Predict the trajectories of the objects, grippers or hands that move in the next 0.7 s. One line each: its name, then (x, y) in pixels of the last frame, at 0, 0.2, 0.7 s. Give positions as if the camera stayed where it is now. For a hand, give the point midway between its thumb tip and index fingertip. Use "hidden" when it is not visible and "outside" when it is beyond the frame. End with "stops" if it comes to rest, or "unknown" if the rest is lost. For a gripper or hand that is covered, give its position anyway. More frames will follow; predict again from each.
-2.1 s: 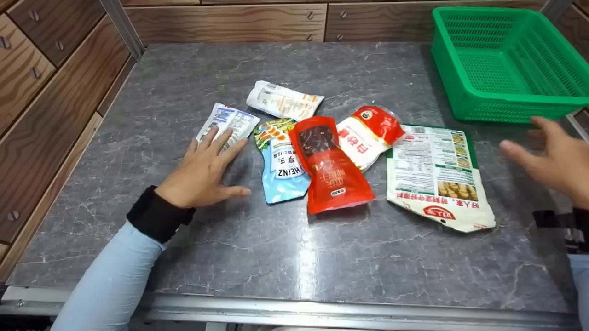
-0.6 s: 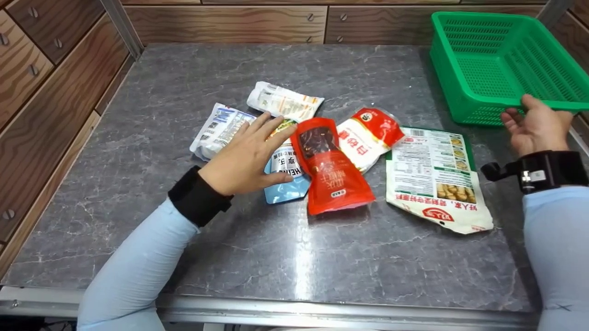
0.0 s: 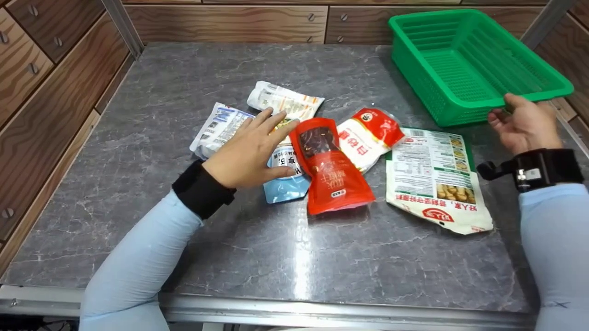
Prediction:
green plastic basket: (474, 66) (459, 65) (447, 63)
right hand: (514, 99) (500, 95) (483, 96)

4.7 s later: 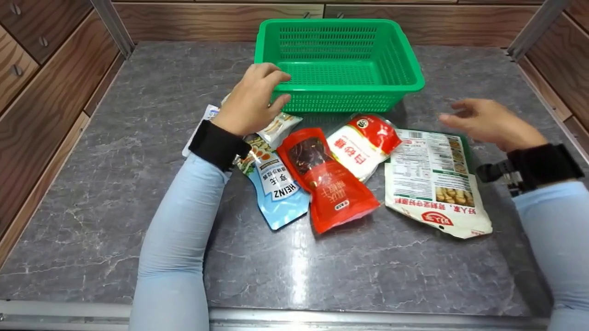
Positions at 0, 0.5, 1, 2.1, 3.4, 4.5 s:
white and green mushroom soup packet: (433, 182) (433, 182) (436, 181) (442, 163) (350, 176) (340, 155)
left hand: (300, 96) (338, 115) (344, 124) (349, 125) (322, 120) (315, 107)
right hand: (451, 115) (459, 161) (453, 155) (475, 122) (376, 130) (370, 138)

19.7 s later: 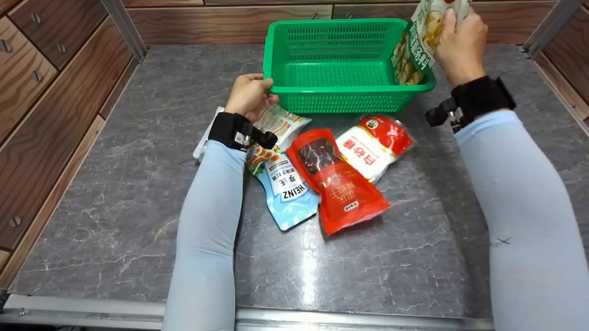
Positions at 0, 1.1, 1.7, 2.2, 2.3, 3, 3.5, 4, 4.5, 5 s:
left hand: (282, 87) (281, 87) (283, 87) (267, 84) (268, 82) (337, 112) (359, 128) (369, 132) (371, 136) (377, 134)
right hand: (450, 23) (442, 39) (444, 41) (443, 79) (438, 87) (416, 122) (403, 139) (398, 149) (403, 142) (413, 134)

